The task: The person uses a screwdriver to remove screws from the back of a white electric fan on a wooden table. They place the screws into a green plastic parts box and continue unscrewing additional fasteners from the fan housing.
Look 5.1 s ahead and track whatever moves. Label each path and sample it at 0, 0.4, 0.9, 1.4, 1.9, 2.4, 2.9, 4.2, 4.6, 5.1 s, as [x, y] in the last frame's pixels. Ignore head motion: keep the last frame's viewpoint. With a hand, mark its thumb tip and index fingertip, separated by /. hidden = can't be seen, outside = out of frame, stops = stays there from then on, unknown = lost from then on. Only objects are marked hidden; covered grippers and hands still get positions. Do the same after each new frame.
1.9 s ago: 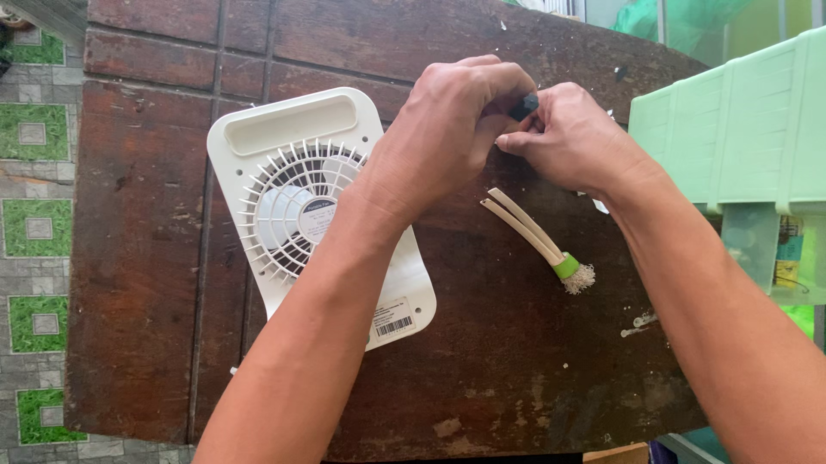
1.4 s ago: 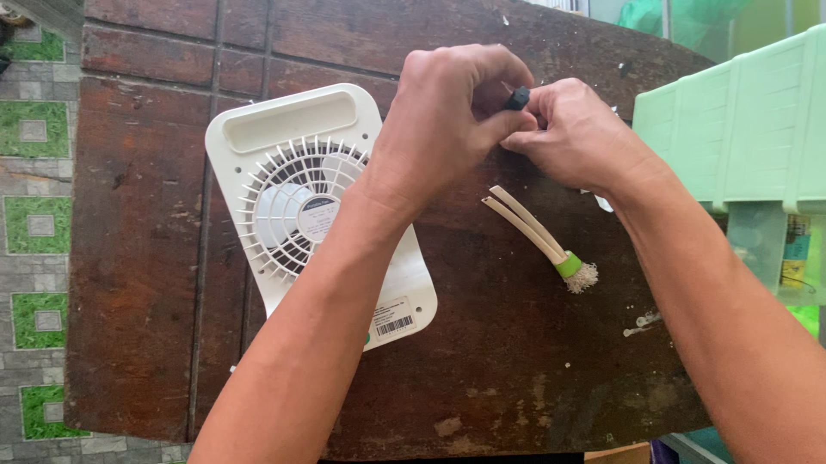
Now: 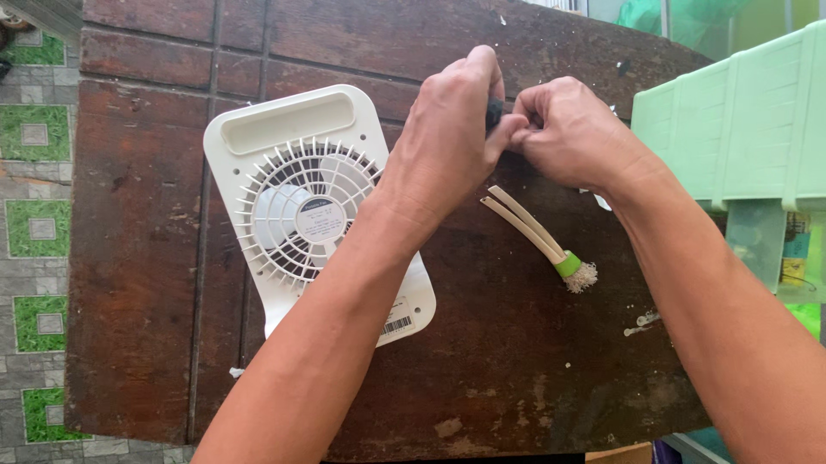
black-handled screwdriver: [494, 113] [496, 108] [500, 104] [499, 100] [510, 100] [478, 98] [486, 85] [505, 90] [511, 100] [506, 94]
left hand: [522, 114]/[491, 86] [502, 124]/[509, 109] [496, 113]/[500, 100] [517, 111]/[501, 88] [502, 113]/[520, 88] [520, 107]/[520, 79] [512, 103]/[514, 66] [524, 102]/[522, 55] [511, 114]/[525, 85] [520, 101]/[541, 52]
right hand: [503, 133]/[525, 147] [500, 139]/[522, 147] [512, 122]/[529, 138] [512, 141]/[524, 131] [503, 135]/[505, 140] stops

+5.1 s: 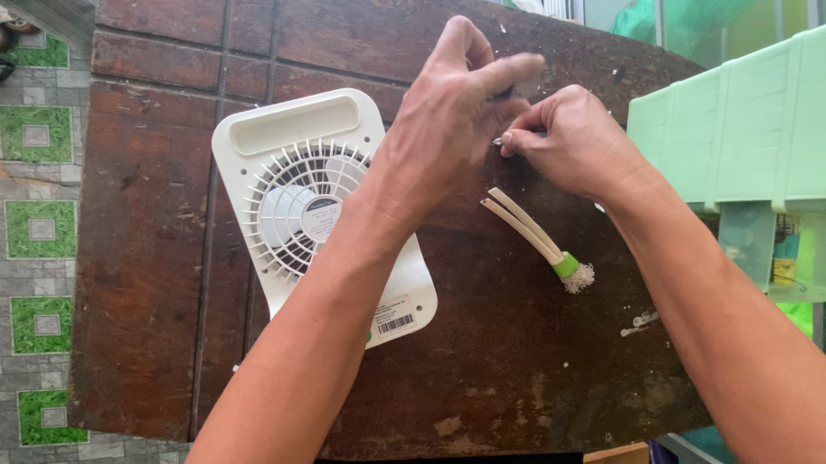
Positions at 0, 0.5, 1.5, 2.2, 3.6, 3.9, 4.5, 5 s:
black-handled screwdriver: [503, 95] [528, 95] [511, 105] [544, 109] [555, 97] [620, 71] [612, 88] [597, 92]
metal tweezers: [501, 142] hidden hidden [504, 140] [493, 69] [473, 112] [483, 129] [482, 138]
left hand: [518, 102]/[538, 55] [510, 116]/[545, 87] [532, 119]/[548, 82] [537, 120]/[568, 100] [486, 36]/[474, 23] [482, 108]/[486, 95] [477, 122]/[480, 119] [460, 121]/[469, 122]
right hand: [510, 138]/[507, 144] [508, 135]/[513, 143] [493, 137]/[510, 150] [511, 139]/[510, 142] [528, 111]/[536, 62] [602, 76]/[606, 50] [593, 95]/[599, 72] [577, 98]/[582, 76]

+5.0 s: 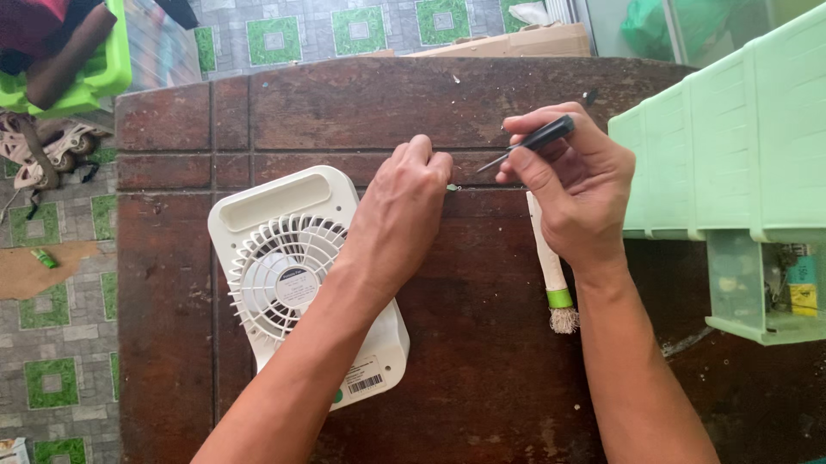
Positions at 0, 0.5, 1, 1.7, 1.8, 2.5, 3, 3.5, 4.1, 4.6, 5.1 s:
black-handled screwdriver: [530, 142] [501, 158] [489, 168] hidden hidden hidden [482, 184] [490, 213] [484, 153] [488, 167] [477, 207]
metal tweezers: [449, 188] [449, 186] [452, 185] [451, 185] [450, 184] hidden hidden hidden [441, 213] stops
left hand: [425, 177]/[435, 176] [429, 179]/[439, 175] [425, 174]/[435, 167] [433, 168]/[442, 169] [429, 171]/[441, 169] [440, 181]/[436, 179] [441, 196]/[439, 188] [468, 198]/[471, 193] [459, 164]/[462, 154] [461, 178]/[464, 168] [453, 219]/[462, 200]
right hand: [513, 150]/[513, 129] [491, 166]/[487, 153] [479, 175]/[474, 166] [461, 170]/[505, 183] [470, 169]/[497, 180] [457, 178]/[484, 152] [492, 195]/[516, 188] [485, 220]/[495, 193] [786, 261]/[818, 247] outside outside

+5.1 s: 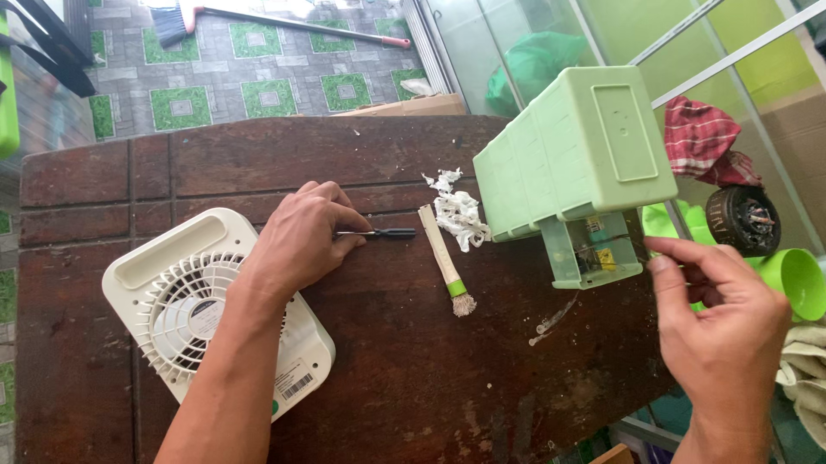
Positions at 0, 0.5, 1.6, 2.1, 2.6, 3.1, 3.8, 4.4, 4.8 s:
black-handled screwdriver: [381, 233] [368, 275] stops
thin copper wire: [632, 240] hidden [359, 184] [356, 181] [353, 191] [344, 197] [361, 202] [368, 209] [369, 207]
left hand: [361, 244]/[367, 228] [368, 208]/[365, 197] [353, 192]/[363, 205] [349, 194]/[361, 205] [349, 189]/[361, 199] [333, 212]/[333, 203] [350, 213]/[355, 205] [341, 210]/[347, 221] [345, 213]/[355, 213]
right hand: [657, 260]/[655, 242] [620, 291]/[626, 281] [359, 198]/[355, 194] [362, 202]/[351, 186] [368, 195]/[358, 178] [418, 230]/[415, 215] [396, 272]/[390, 257] [391, 270]/[384, 254] [368, 294]/[378, 267]

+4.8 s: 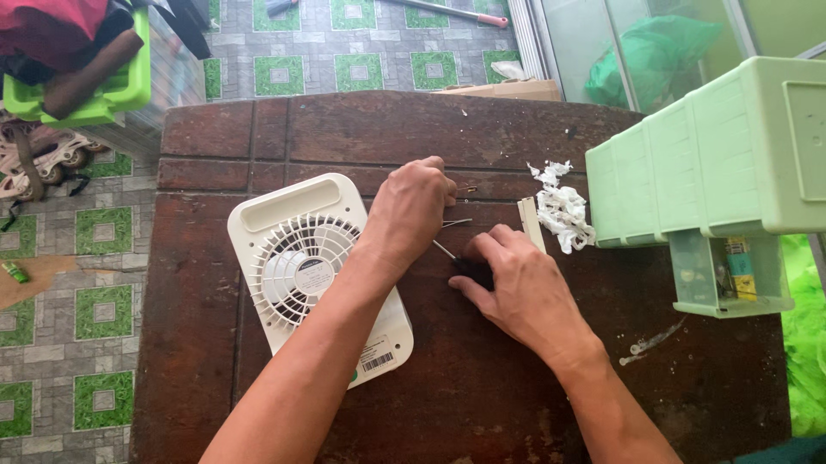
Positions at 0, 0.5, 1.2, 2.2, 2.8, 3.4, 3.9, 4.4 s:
black-handled screwdriver: [458, 262] [512, 205] [487, 189] [465, 199] stops
right hand: [459, 281]/[472, 254] [516, 205]/[520, 197] [484, 186]/[494, 180] [467, 190]/[491, 182] [471, 189]/[494, 184] [471, 208]/[473, 172] [475, 202]/[485, 187] [474, 191]/[501, 191]

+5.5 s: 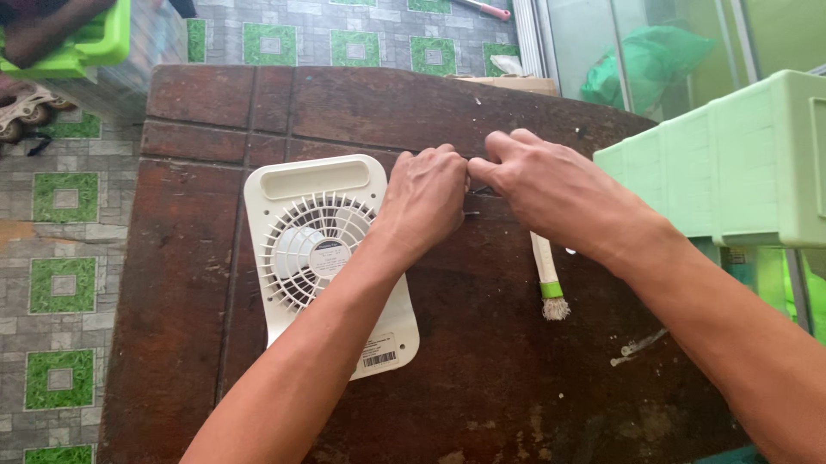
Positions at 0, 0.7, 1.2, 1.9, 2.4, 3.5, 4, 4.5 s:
right hand: [508, 179]/[474, 158] [502, 184]/[501, 174] [505, 191]/[523, 181] [485, 187]/[509, 181] [508, 182]/[483, 171] [514, 193]/[512, 180] [499, 189]/[525, 188] [494, 197]/[513, 171]

